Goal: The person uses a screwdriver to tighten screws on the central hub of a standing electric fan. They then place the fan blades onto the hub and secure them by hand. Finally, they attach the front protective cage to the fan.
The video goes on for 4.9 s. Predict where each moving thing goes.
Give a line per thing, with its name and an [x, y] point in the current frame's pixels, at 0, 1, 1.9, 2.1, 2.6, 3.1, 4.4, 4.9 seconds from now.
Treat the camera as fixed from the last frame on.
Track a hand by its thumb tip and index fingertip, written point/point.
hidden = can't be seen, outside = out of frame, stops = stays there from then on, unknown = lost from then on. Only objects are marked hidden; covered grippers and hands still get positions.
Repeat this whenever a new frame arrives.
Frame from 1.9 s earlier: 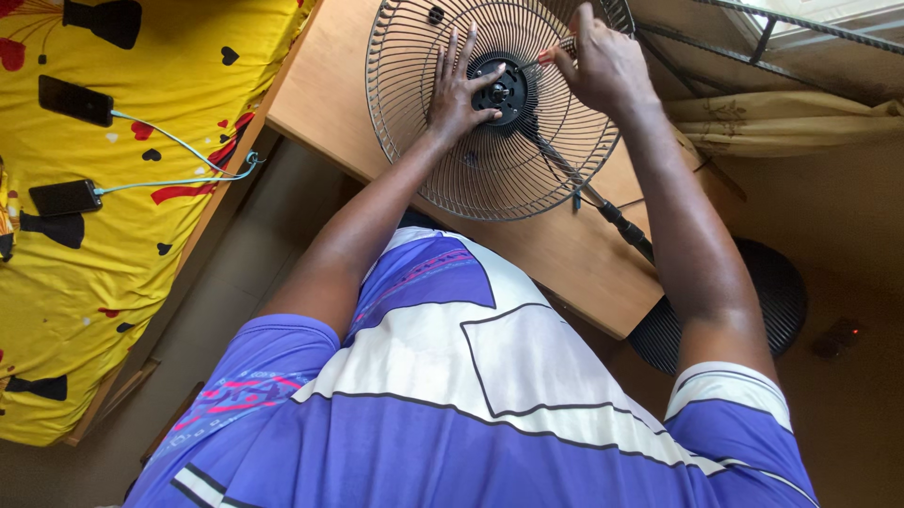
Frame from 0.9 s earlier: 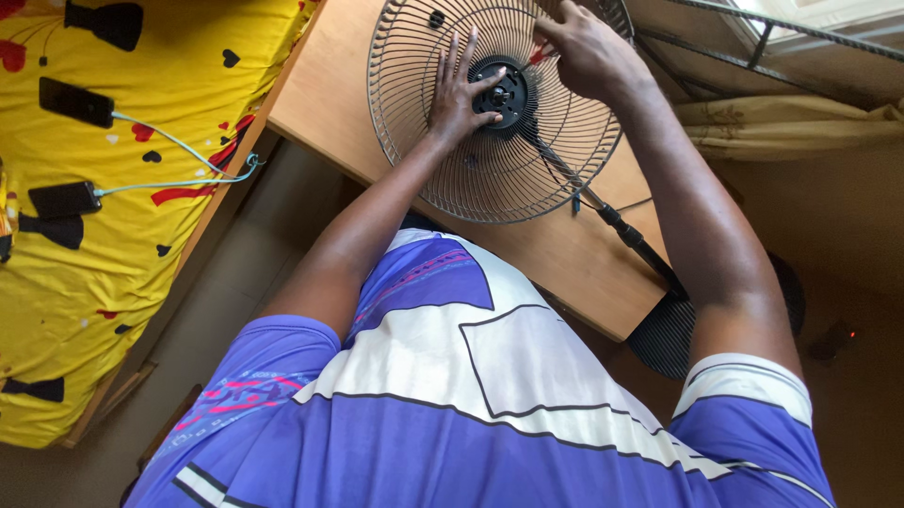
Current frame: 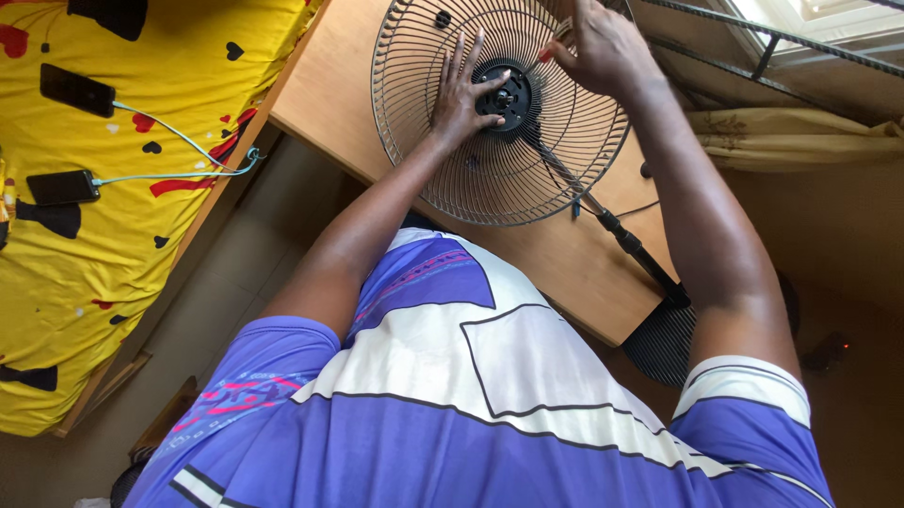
red and white screwdriver: [548, 54] [547, 51] [539, 66] [540, 59] [537, 63] [541, 65] [514, 70] [537, 62]
left hand: [501, 121]/[506, 81] [501, 122]/[506, 81] [498, 119]/[503, 81] [498, 117]/[504, 79] [496, 117]/[501, 78] [498, 118]/[502, 78] [495, 122]/[475, 43] [475, 96]/[481, 54]
right hand: [549, 39]/[570, 2] [547, 31]/[567, 11] [540, 38]/[569, 69] [537, 41]/[565, 41] [535, 64]/[551, 54] [540, 68]/[553, 47] [516, 63]/[536, 67] [553, 55]/[564, 63]

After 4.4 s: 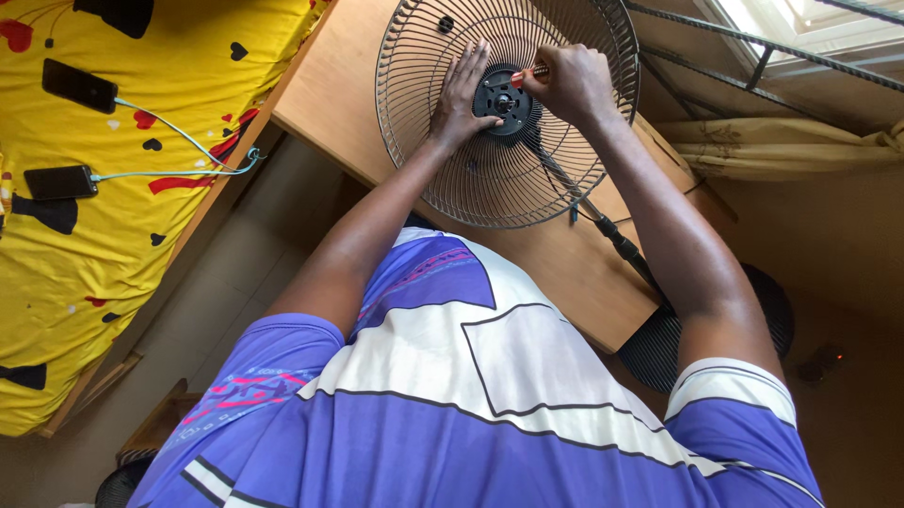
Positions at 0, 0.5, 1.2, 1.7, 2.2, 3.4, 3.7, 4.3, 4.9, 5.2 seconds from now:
red and white screwdriver: [523, 76] [546, 69] [575, 85] [674, 148] [665, 144] [665, 144] [681, 142] [554, 104] [542, 99] [539, 95]
black standing fan with wire cage: [507, 103] [508, 108] [516, 118] [516, 118] [528, 115] [529, 114] [534, 112] [516, 114] stops
left hand: [501, 126]/[484, 48] [483, 101]/[490, 59] [482, 107]/[486, 53] [453, 58]/[412, 11] [405, 54]/[467, 70] [405, 78]/[459, 93] [394, 38]/[395, 31] [501, 121]/[517, 44] [487, 116]/[513, 49] [485, 115]/[511, 49]
right hand: [525, 69]/[544, 74] [561, 62]/[572, 70] [586, 94]/[592, 89] [671, 165]/[675, 162] [638, 154]/[662, 156] [640, 156]/[656, 160] [678, 157]/[676, 156] [562, 104]/[567, 98] [550, 100]/[554, 95] [545, 97]/[546, 89]

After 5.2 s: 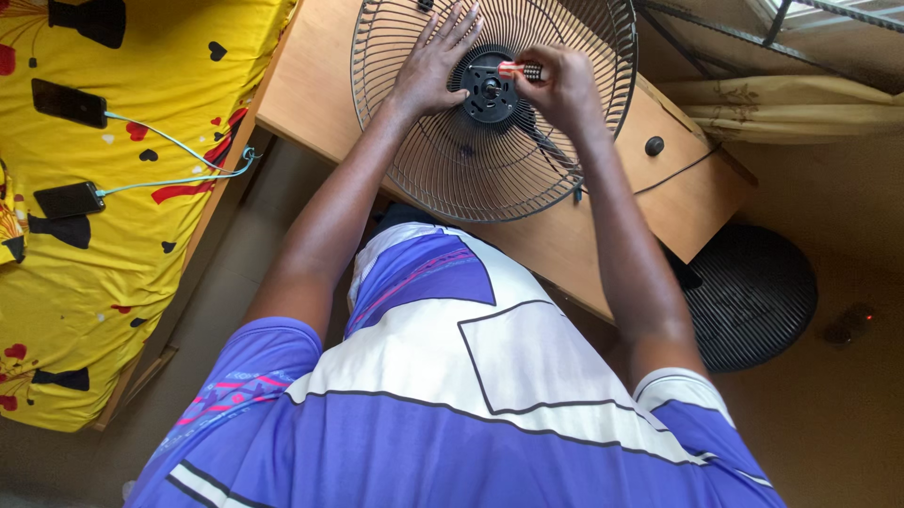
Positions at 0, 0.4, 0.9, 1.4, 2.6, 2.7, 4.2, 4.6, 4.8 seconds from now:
red and white screwdriver: [508, 69] [505, 48] [496, 49] [494, 56] [489, 61] [493, 59] [484, 61] [539, 54] [589, 92]
left hand: [463, 95]/[478, 21] [461, 90]/[479, 17] [462, 91]/[481, 17] [464, 89]/[483, 17] [463, 89]/[483, 20] [463, 89]/[482, 20] [468, 84]/[480, 17] [471, 70]/[480, 9] [474, 55]/[483, 6]
right hand: [515, 71]/[516, 61] [508, 54]/[515, 17] [496, 35]/[524, 9] [494, 52]/[528, 39] [481, 63]/[507, 48] [483, 58]/[515, 46] [477, 55]/[502, 54] [559, 45]/[564, 63] [623, 98]/[606, 110]

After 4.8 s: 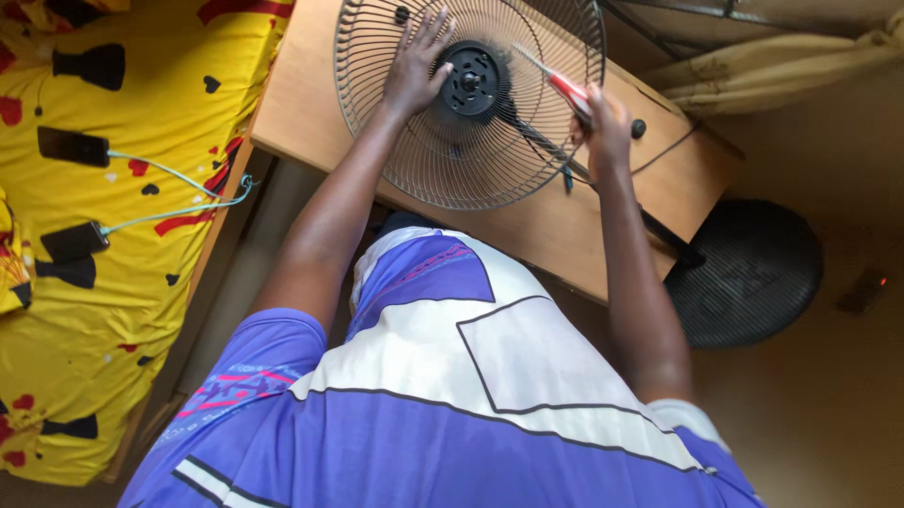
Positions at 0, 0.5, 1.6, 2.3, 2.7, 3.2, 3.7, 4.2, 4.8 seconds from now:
red and white screwdriver: [562, 86] [631, 212] [617, 101] [557, 136] [525, 124] [516, 152] [513, 145] [514, 145] [508, 140]
small metal screw: hidden hidden [478, 169] [524, 145] [495, 148] [473, 127] stops
left hand: [449, 68]/[452, 21] [452, 62]/[457, 21] [476, 185]/[477, 167] [518, 146]/[522, 140] [487, 151]/[493, 147] [462, 125]/[471, 123] stops
right hand: [595, 88]/[581, 101] [636, 221]/[623, 220] [613, 109]/[619, 115] [539, 148]/[540, 144] [502, 138]/[502, 138] [512, 157]/[511, 139] [509, 149]/[510, 132] [510, 151]/[512, 134] [504, 141]/[506, 126]

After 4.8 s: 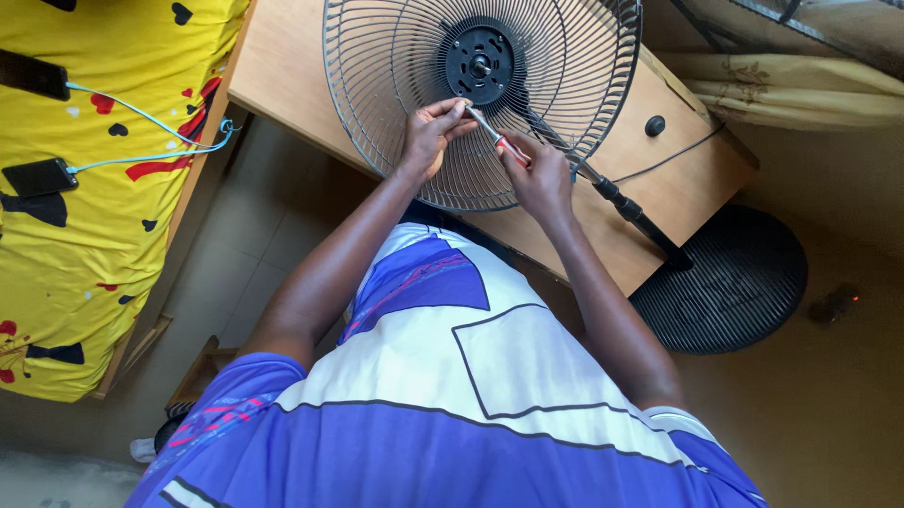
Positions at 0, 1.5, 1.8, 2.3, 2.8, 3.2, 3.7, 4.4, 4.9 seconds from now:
red and white screwdriver: [503, 143] [507, 116] [504, 111] [499, 108] [494, 106] [495, 101] [481, 73] [481, 61] [484, 64]
black standing fan with wire cage: [480, 66] [480, 66] [480, 66] [491, 62] [487, 60] [487, 51] [478, 19] [482, 16] [490, 27]
small metal screw: [468, 106] [468, 92] [467, 92] [462, 94] [455, 91] [452, 84] [433, 53] [439, 51] [445, 62]
left hand: [458, 105]/[468, 102] [467, 108]/[474, 95] [396, 91]/[378, 89] [348, 88]/[352, 74] [333, 82]/[352, 64] [334, 86]/[353, 67] [337, 85]/[356, 67] stops
right hand: [498, 145]/[503, 126] [506, 122]/[511, 106] [505, 122]/[516, 105] [506, 123]/[507, 104] [497, 118]/[501, 101] [500, 115]/[502, 96] [487, 83]/[494, 66] [482, 70]/[502, 64] [482, 59]/[500, 57]

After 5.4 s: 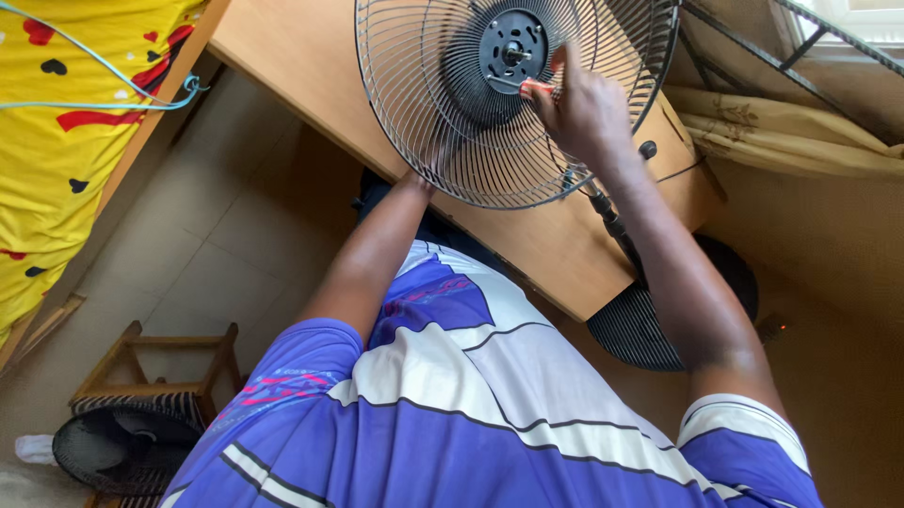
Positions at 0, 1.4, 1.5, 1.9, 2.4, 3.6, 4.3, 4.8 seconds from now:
red and white screwdriver: [531, 87] [513, 74] [509, 77] [494, 68] [485, 67] [479, 73] [479, 78] [462, 68]
black standing fan with wire cage: [514, 54] [514, 47] [510, 48] [497, 41] [482, 36] [482, 37] [479, 43] [469, 37]
small metal screw: [489, 76] [478, 70] [473, 71] [459, 65] [449, 60] [448, 63] [443, 68] [437, 62]
left hand: [373, 72]/[394, 60] [374, 72]/[397, 60] [375, 72]/[397, 61] [376, 70]/[400, 59] [379, 69]/[402, 58] [381, 66]/[406, 54] [381, 62]/[408, 52] [381, 58]/[409, 47]
right hand: [532, 90]/[555, 72] [517, 90]/[539, 62] [508, 89]/[537, 70] [501, 80]/[524, 59] [491, 66]/[528, 63] [486, 95]/[493, 70] [483, 100]/[497, 76] [463, 80]/[482, 63]

